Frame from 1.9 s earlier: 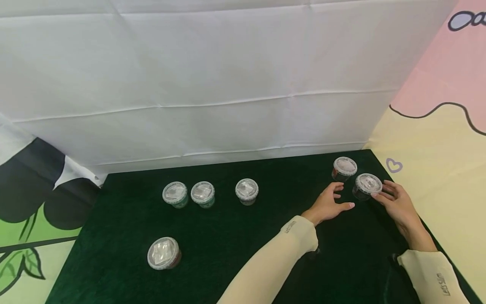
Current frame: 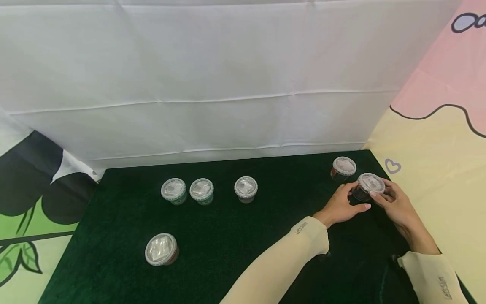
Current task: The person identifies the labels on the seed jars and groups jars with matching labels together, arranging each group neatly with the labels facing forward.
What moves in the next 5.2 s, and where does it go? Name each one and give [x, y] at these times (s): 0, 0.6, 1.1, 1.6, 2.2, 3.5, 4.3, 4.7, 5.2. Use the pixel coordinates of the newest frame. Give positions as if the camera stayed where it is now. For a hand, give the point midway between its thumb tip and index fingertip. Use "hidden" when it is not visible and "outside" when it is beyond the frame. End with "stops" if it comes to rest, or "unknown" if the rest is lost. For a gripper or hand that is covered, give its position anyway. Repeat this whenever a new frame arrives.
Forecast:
seed jar with purple label: [369, 187] [354, 185] [338, 187] [324, 190] [308, 196] [281, 207] [271, 210] [265, 210] [257, 214]
left hand: [355, 193] [340, 185] [324, 186] [312, 188] [298, 195] [271, 204] [261, 207] [254, 207] [247, 209]
right hand: [367, 185] [351, 184] [335, 187] [322, 188] [306, 194] [278, 203] [269, 206] [263, 206] [257, 208]

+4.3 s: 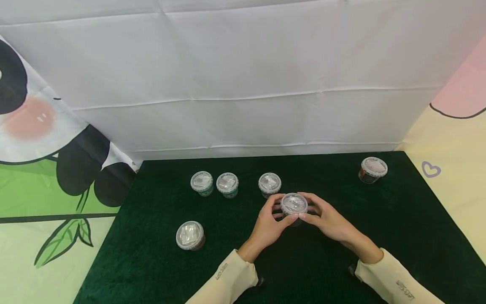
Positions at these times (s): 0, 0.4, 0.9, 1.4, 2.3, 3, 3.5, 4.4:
seed jar with purple label: [294, 207] [288, 206] [280, 210] [277, 213] stops
left hand: [284, 203] [277, 202] [270, 204] [262, 204] stops
right hand: [292, 202] [286, 202] [280, 204] [277, 204] [273, 203] [275, 201] stops

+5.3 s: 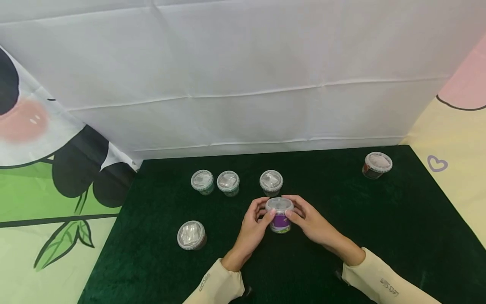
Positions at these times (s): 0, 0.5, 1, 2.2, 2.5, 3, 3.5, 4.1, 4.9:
seed jar with purple label: [280, 215] [279, 214] [280, 215] [281, 217] [280, 216] [283, 215] [292, 206] [302, 196] [304, 186]
left hand: [265, 203] [265, 205] [263, 203] [266, 205] [266, 206] [269, 205] [279, 197] [290, 193] [294, 184]
right hand: [277, 202] [277, 202] [277, 202] [278, 203] [278, 202] [279, 203] [289, 196] [299, 191] [300, 183]

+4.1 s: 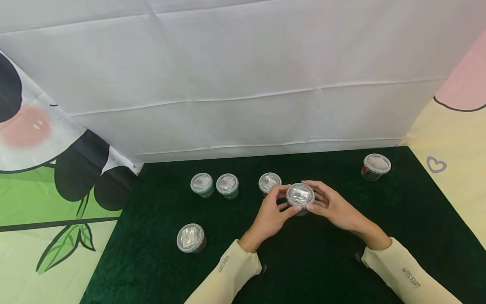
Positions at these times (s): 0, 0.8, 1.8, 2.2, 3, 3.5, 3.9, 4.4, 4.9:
seed jar with purple label: [300, 198] [303, 188] [301, 185] [300, 184] stops
left hand: [288, 195] [292, 186] [293, 184] [292, 184] [304, 182] [320, 184] [328, 184] [333, 185] [333, 183]
right hand: [297, 193] [298, 186] [294, 181] [294, 180] [317, 172] [337, 166] [351, 163] [363, 164] [370, 163]

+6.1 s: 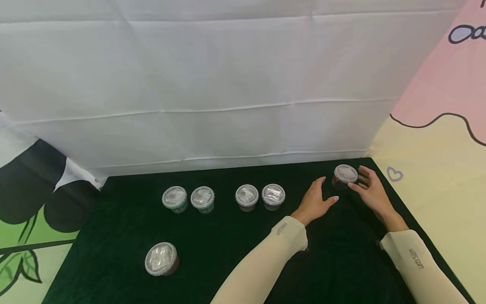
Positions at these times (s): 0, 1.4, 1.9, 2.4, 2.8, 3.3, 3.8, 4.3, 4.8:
seed jar with red label: [344, 177] [344, 176] [342, 177] [335, 179] [328, 182] [320, 188] [308, 194] [294, 202] [281, 211]
left hand: [323, 186] [331, 178] [329, 180] [321, 180] [315, 181] [308, 186] [296, 192] [283, 201] [269, 210]
right hand: [347, 173] [343, 176] [340, 176] [334, 177] [328, 180] [320, 185] [307, 189] [294, 196] [280, 206]

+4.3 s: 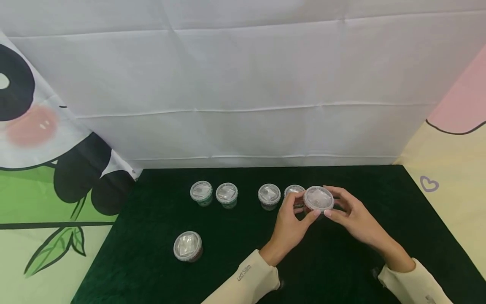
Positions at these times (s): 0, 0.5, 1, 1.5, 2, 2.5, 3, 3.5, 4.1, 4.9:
seed jar with red label: [318, 200] [304, 209] [294, 217] [283, 226] [276, 228] [276, 232] stops
left hand: [306, 201] [291, 209] [280, 215] [271, 220] [266, 221] [264, 221] [262, 222] [261, 220] stops
right hand: [317, 197] [302, 206] [291, 211] [282, 219] [276, 220] [276, 219] [272, 219] stops

